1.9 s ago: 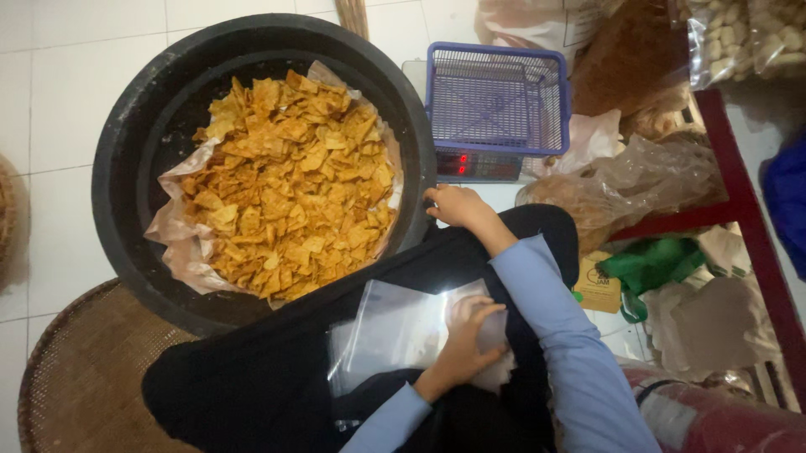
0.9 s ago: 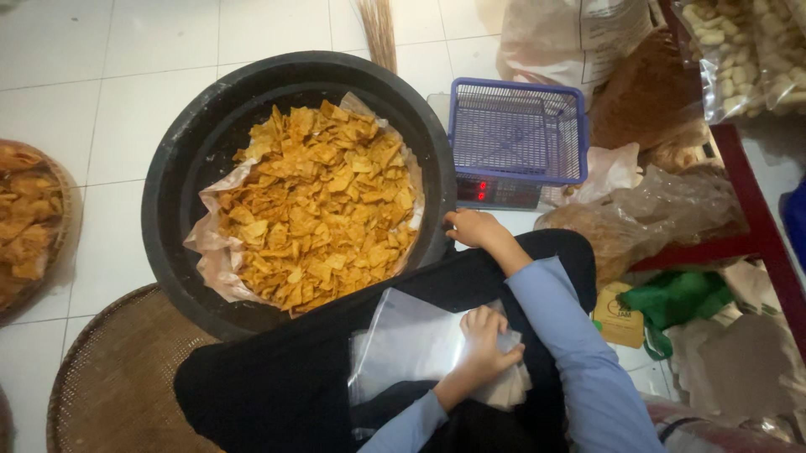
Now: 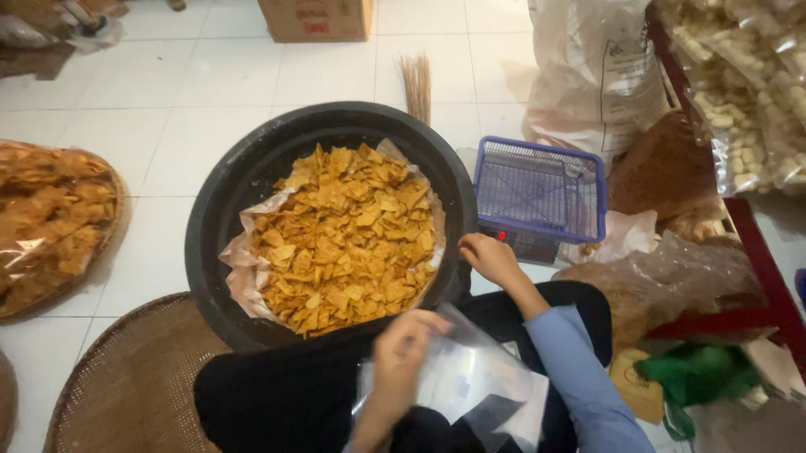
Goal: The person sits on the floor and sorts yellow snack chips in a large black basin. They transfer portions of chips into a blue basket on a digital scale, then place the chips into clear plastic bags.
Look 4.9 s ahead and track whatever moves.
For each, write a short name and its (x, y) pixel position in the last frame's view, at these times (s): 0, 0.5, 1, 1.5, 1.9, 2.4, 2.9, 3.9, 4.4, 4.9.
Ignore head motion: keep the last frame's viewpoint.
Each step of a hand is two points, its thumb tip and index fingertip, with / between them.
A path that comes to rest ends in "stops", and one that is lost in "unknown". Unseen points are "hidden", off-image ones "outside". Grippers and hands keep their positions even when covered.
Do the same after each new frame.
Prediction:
clear plastic bag: (463, 359) (409, 275) (425, 278) (415, 277) (414, 279) (433, 271) (411, 297) (445, 283) (439, 281) (427, 287)
left hand: (428, 339)/(434, 343) (471, 316)/(461, 307) (479, 330)/(462, 321) (480, 330)/(464, 322) (478, 330)/(463, 325) (468, 327)/(466, 312) (404, 299)/(404, 294) (477, 343)/(461, 330) stops
right hand: (463, 251)/(462, 245) (462, 254)/(454, 246) (473, 250)/(464, 244) (463, 252)/(455, 247) (460, 253)/(454, 249) (479, 247)/(472, 245) (421, 292)/(417, 283) (476, 272)/(473, 263) (467, 277)/(463, 270) (468, 276)/(462, 269)

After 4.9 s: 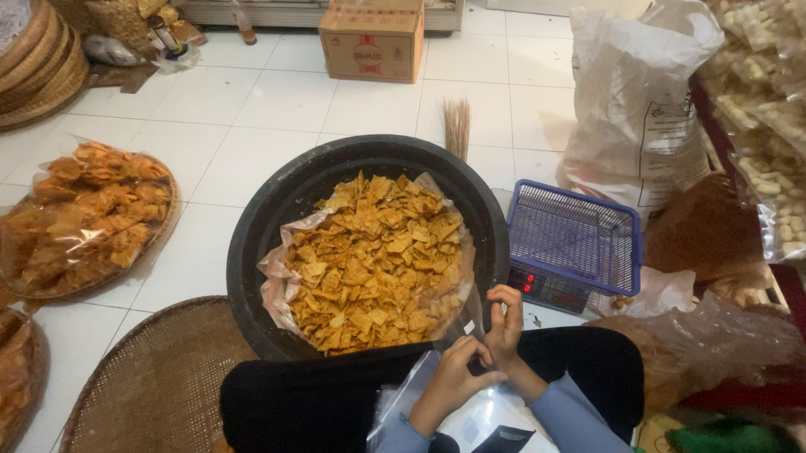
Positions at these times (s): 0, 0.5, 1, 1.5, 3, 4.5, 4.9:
clear plastic bag: (456, 312) (453, 310) (449, 306) (460, 297) (422, 327) (309, 289) (297, 275)
left hand: (503, 376)/(484, 363) (503, 378)/(484, 362) (497, 374)/(487, 359) (493, 367)/(491, 342) (471, 371)/(482, 356) (297, 282)/(297, 281) (286, 269)/(287, 268)
right hand: (496, 305)/(491, 298) (495, 303)/(490, 297) (496, 301)/(490, 296) (504, 293)/(498, 288) (410, 345)/(398, 315) (322, 327)/(315, 312) (342, 356)/(335, 337)

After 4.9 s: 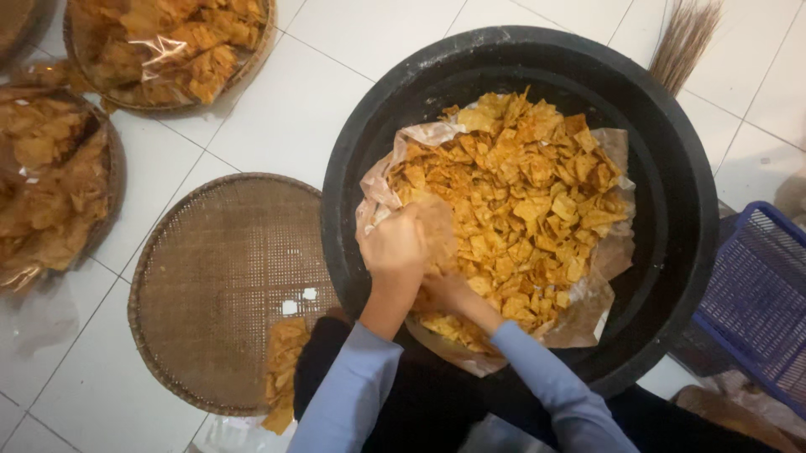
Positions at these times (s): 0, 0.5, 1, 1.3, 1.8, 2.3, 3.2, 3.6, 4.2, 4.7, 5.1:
clear plastic bag: (426, 234) (434, 231) (458, 245) (463, 253) (471, 258) (490, 268) (473, 271) (469, 254) (480, 259) (476, 263) (480, 272)
handful of yellow chips: hidden hidden hidden (445, 279) (508, 249) (500, 265) hidden hidden hidden hidden hidden
handful of yellow chips: hidden hidden hidden hidden hidden hidden hidden (478, 270) (532, 244) (496, 260) (486, 266)
left hand: (414, 220)/(415, 217) (421, 220)/(421, 219) (441, 231)/(441, 234) (443, 238)/(442, 240) (447, 253)/(445, 253) (476, 238)/(478, 232) (460, 258)/(468, 250) (449, 256)/(452, 235) (455, 272)/(462, 227) (453, 264)/(456, 238) (454, 262)/(460, 240)
right hand: (416, 302)/(414, 274) (413, 315)/(409, 278) (412, 318)/(417, 287) (438, 307)/(433, 281) (501, 264)/(515, 234) (486, 276)/(509, 245) (456, 293)/(474, 261) (459, 308)/(457, 274) (519, 264)/(523, 238) (496, 277)/(504, 233) (504, 287)/(493, 242)

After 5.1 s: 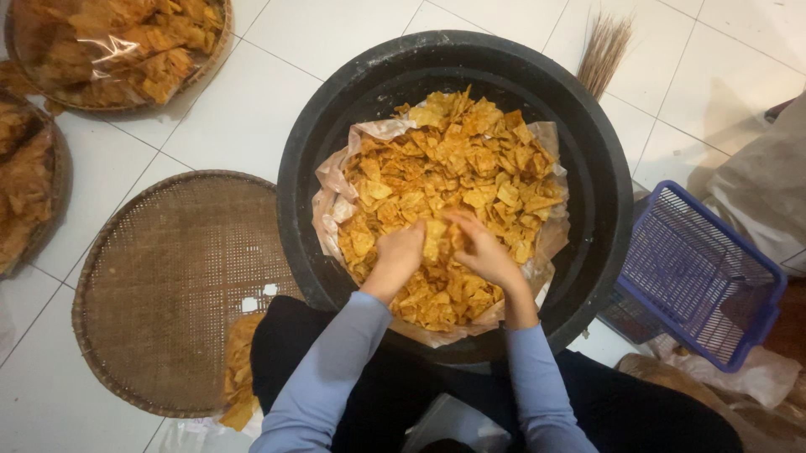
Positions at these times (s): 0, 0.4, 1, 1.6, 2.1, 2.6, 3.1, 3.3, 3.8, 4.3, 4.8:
clear plastic bag: (436, 245) (436, 246) (422, 249) (424, 246) (450, 259) (454, 256) (428, 253) (434, 260) (438, 254) (442, 257) (434, 259)
handful of yellow chips: hidden hidden hidden hidden (471, 256) (470, 237) (450, 230) (441, 240) hidden hidden hidden
handful of yellow chips: hidden hidden hidden hidden hidden hidden hidden hidden hidden (451, 270) (465, 253)
left hand: (413, 240)/(417, 221) (414, 244)/(416, 230) (397, 236)/(399, 242) (399, 245)/(403, 221) (436, 255)/(441, 252) (428, 250)/(431, 240) (402, 233)/(398, 225) (408, 239)/(405, 228) (412, 245)/(411, 234) (427, 250)/(419, 234) (415, 247)/(411, 236)
right hand: (456, 253)/(443, 213) (453, 242)/(444, 216) (457, 264)/(478, 249) (462, 289)/(467, 253) (464, 265)/(471, 249) (473, 233)/(480, 217) (450, 262)/(442, 245) (460, 273)/(449, 263) (463, 239)/(474, 221) (435, 294)/(441, 270) (467, 264)/(465, 243)

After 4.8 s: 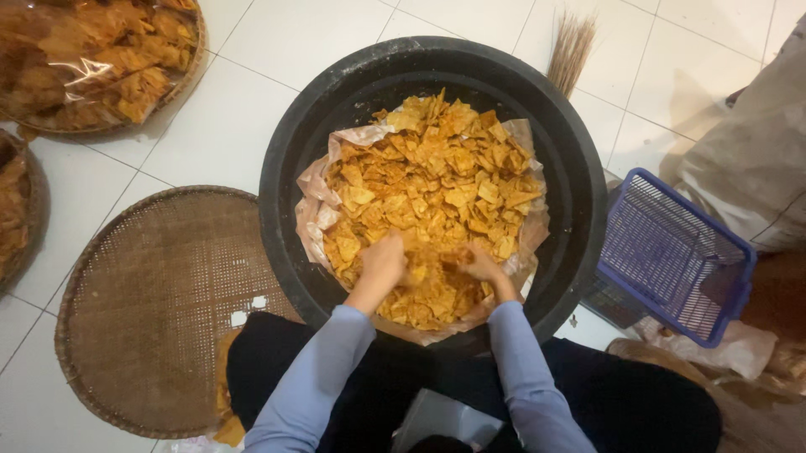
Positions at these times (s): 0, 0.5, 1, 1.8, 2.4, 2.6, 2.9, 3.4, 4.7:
clear plastic bag: (421, 264) (415, 267) (418, 271) (425, 255) (676, 235) (685, 238) (670, 259) (671, 250) (678, 230)
handful of yellow chips: (451, 255) (431, 264) (420, 267) hidden hidden hidden hidden hidden hidden
left hand: (401, 254)/(396, 243) (396, 250)/(393, 242) (398, 254)/(398, 244) (406, 250)/(398, 237) (413, 266)/(409, 254) (411, 278)/(406, 266) (411, 271)/(405, 264) (414, 278)/(409, 266) (408, 267)/(402, 260)
right hand: (453, 266)/(450, 246) (444, 273)/(430, 242) (425, 265)/(416, 251) (450, 248)/(450, 244) (735, 245)/(718, 243) (726, 244)/(713, 244) (696, 257)/(696, 264) (699, 278)/(705, 279) (649, 243)/(667, 239)

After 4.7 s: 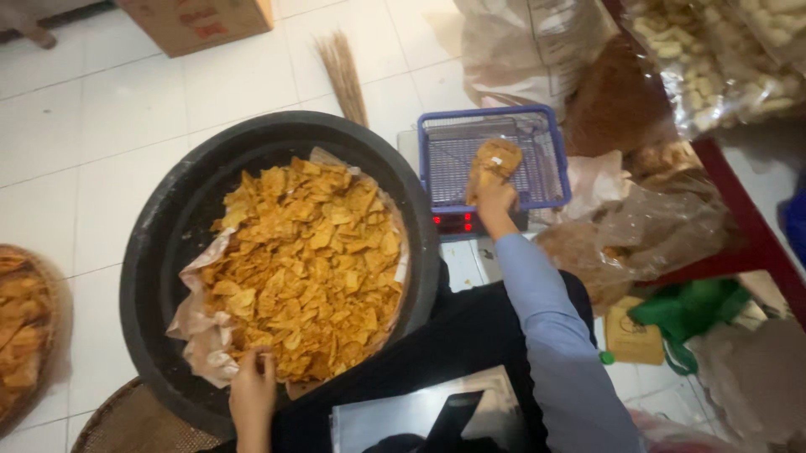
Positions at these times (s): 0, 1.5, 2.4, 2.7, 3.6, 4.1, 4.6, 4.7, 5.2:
clear plastic bag: (494, 169) (355, 350) (308, 343) (292, 340) (278, 343) (258, 350) (209, 377) (201, 383) (217, 375)
left hand: (269, 355)/(264, 350) (371, 381)/(335, 353) (293, 344)/(282, 344) (278, 350)/(270, 352) (263, 347)/(247, 342) (246, 353)/(231, 348) (195, 377)/(181, 381) (184, 383)/(170, 386) (207, 381)/(191, 383)
right hand: (481, 192)/(493, 179) (361, 332)/(362, 336) (377, 299)/(378, 291) (380, 301)/(380, 289) (378, 307)/(378, 296) (380, 312)/(380, 300) (385, 316)/(385, 304) (386, 316)/(385, 306) (360, 322)/(359, 314)

